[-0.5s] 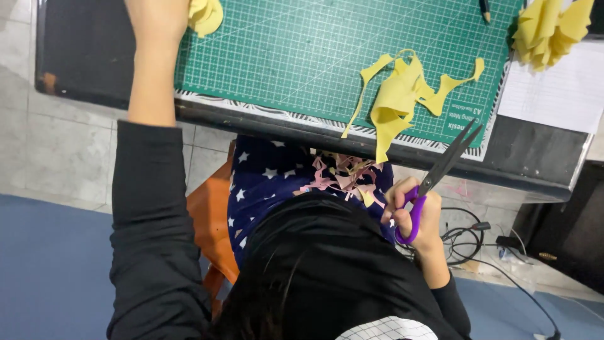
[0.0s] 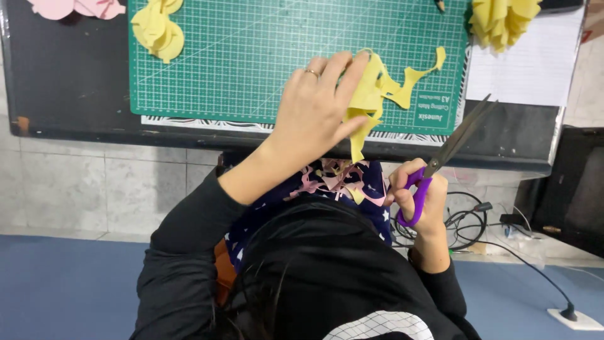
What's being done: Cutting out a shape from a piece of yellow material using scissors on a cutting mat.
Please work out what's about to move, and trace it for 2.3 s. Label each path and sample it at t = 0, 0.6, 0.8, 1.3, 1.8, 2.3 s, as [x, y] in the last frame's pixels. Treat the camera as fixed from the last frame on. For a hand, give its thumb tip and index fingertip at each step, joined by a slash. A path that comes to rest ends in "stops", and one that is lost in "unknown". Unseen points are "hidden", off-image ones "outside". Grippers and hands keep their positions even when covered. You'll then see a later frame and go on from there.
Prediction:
yellow felt scrap: [370, 93] [341, 68] [345, 65] [355, 89] [330, 89] [327, 88]
purple-handled scissors: [435, 164] [451, 107] [431, 69] [421, 73] [425, 87] [427, 87]
left hand: [367, 114]/[360, 51] [327, 51]/[332, 46] [333, 54]/[336, 48] [359, 135]/[366, 136] [353, 107]/[348, 61] [354, 103]/[356, 78]
right hand: [395, 191]/[398, 184] [393, 133]/[409, 100] [378, 94]/[382, 70] [380, 105]/[382, 93] [386, 122]/[394, 111] [385, 113]/[395, 104]

